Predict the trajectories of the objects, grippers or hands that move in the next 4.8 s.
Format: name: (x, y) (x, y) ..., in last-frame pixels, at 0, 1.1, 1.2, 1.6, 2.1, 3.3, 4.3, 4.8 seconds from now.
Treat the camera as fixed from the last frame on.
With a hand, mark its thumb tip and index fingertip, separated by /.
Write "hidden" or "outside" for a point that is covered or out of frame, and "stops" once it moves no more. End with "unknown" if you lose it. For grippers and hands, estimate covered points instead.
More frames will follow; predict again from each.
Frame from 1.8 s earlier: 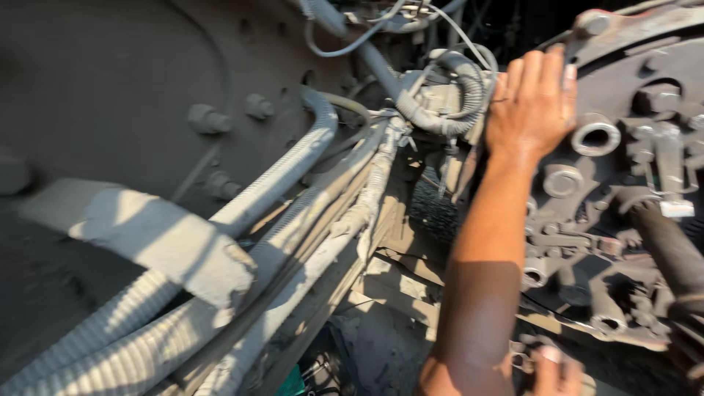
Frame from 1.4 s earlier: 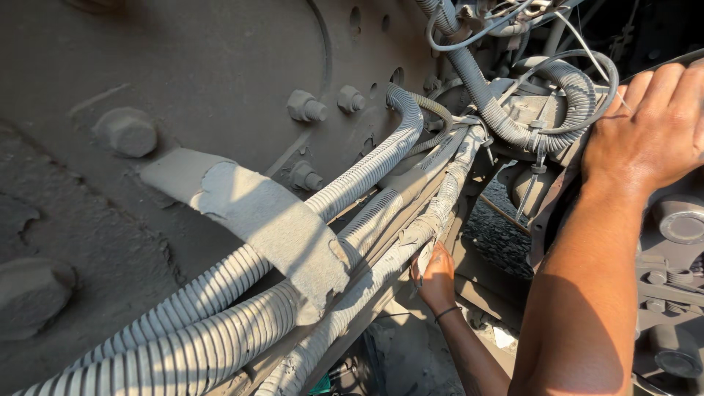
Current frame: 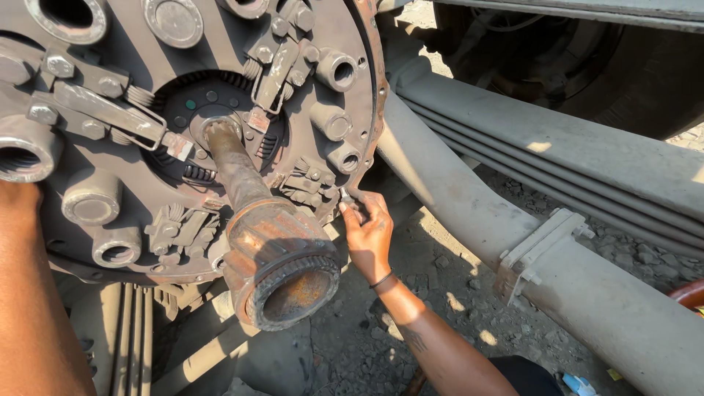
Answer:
left hand: (22, 123)/(21, 138) outside outside outside outside stops
right hand: (343, 205)/(349, 193) (342, 198)/(346, 187) (343, 197)/(347, 187) (343, 196)/(350, 189) (340, 197)/(352, 192) (342, 199)/(350, 191) (342, 196)/(353, 194) (341, 182)/(350, 198)

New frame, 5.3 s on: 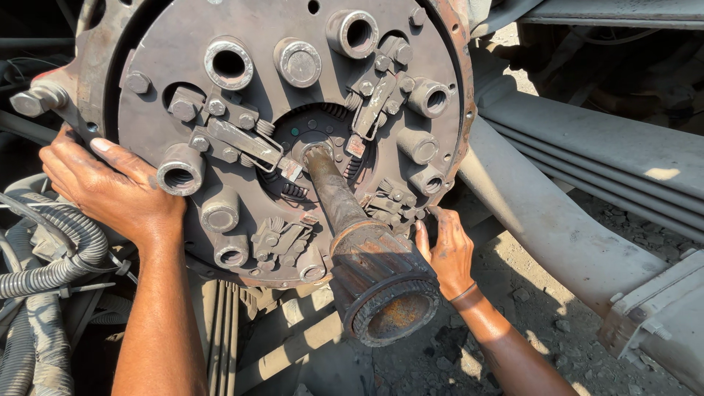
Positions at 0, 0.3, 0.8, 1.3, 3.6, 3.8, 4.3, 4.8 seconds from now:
right hand: (422, 221)/(431, 211) (419, 216)/(425, 211) (417, 208)/(425, 217) (419, 214)/(430, 215) outside outside/(221, 371) (177, 349)/(186, 336) (348, 309)/(358, 303)

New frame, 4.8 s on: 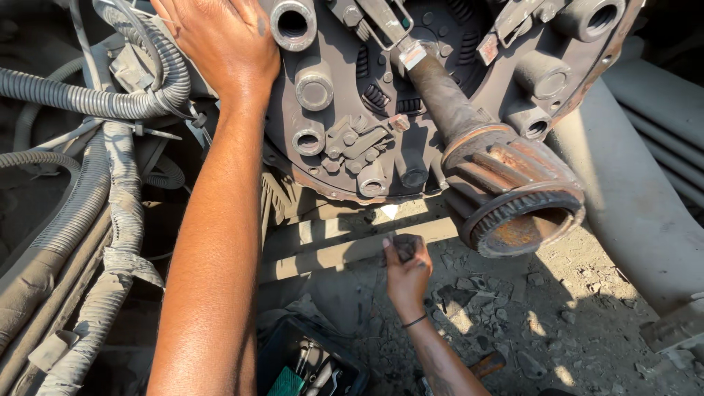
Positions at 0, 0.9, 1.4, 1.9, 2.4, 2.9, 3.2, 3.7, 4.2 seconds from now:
dark steel bolt: (401, 246) (468, 204) (494, 192) (397, 207) (381, 203) (379, 201) (381, 200) (386, 199) hidden
right hand: (384, 240)/(393, 237) (465, 205)/(471, 199) (485, 196)/(495, 187) (391, 206)/(401, 200) (370, 197)/(379, 191) (364, 195)/(380, 190) (365, 194)/(385, 189) (369, 189)/(394, 186) (383, 184)/(360, 193)

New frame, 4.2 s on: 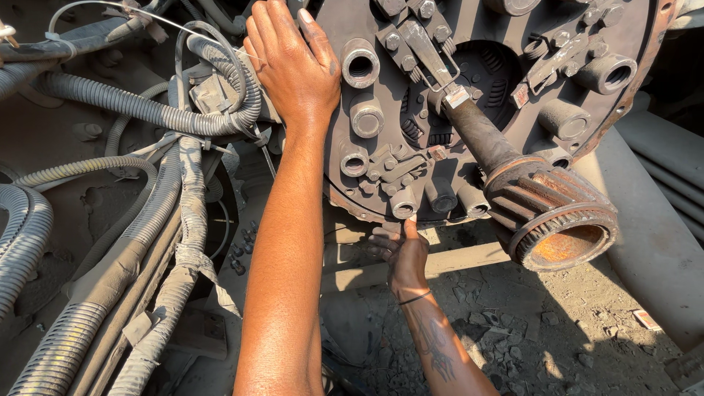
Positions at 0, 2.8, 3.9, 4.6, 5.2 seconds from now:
dark steel bolt: hidden hidden (393, 276) (337, 203) hidden
left hand: (306, 17)/(284, 0) (306, 1)/outside (397, 286)/(393, 275) (358, 198)/(339, 194) (348, 203)/(345, 184)
right hand: (410, 210)/(387, 217) (319, 292)/(322, 277) (467, 315)/(468, 309) outside/(460, 373) (442, 393)/(440, 387)

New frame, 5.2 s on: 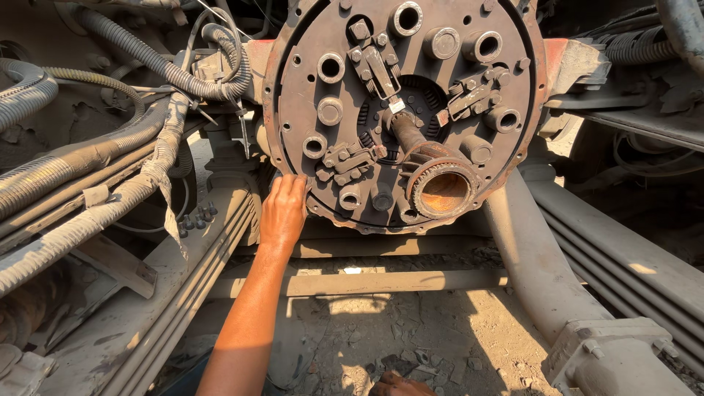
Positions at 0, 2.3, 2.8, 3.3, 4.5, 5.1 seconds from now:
left hand: (302, 189)/(303, 172) (304, 188)/(300, 183) (295, 190)/(301, 183) (310, 185)/(292, 186) (319, 330)/(303, 326) (418, 213)/(385, 173)

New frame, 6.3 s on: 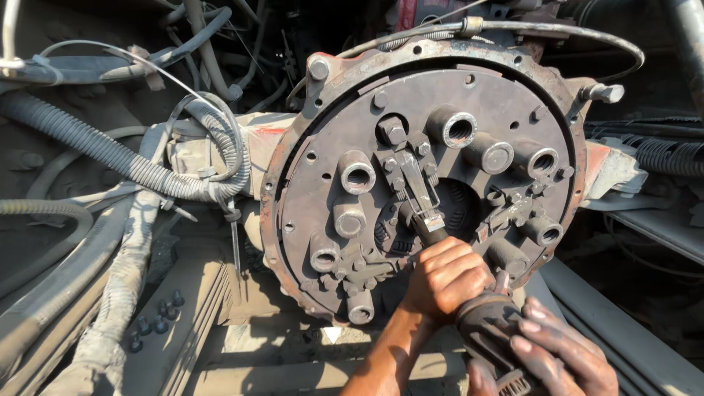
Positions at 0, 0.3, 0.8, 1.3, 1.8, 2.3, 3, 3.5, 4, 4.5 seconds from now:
rusty splined gear shaft: (484, 308) (487, 304) (489, 313) (493, 326) (510, 325) (543, 334) (499, 309) (511, 331) stops
left hand: (494, 285)/(480, 280) (498, 281)/(482, 277) (499, 301)/(479, 274) (401, 394)/(377, 328) (508, 318)/(443, 244) (497, 357)/(410, 255) (520, 346)/(463, 269) (515, 292)/(451, 153) (590, 349)/(458, 191) (493, 335)/(426, 252)
right hand: (475, 366)/(516, 339) (493, 366)/(530, 344) (488, 352)/(531, 341) outside/(537, 333) outside/(629, 307) outside (582, 343)/(512, 322) outside/(618, 284) outside/(638, 340) (656, 371)/(579, 288)

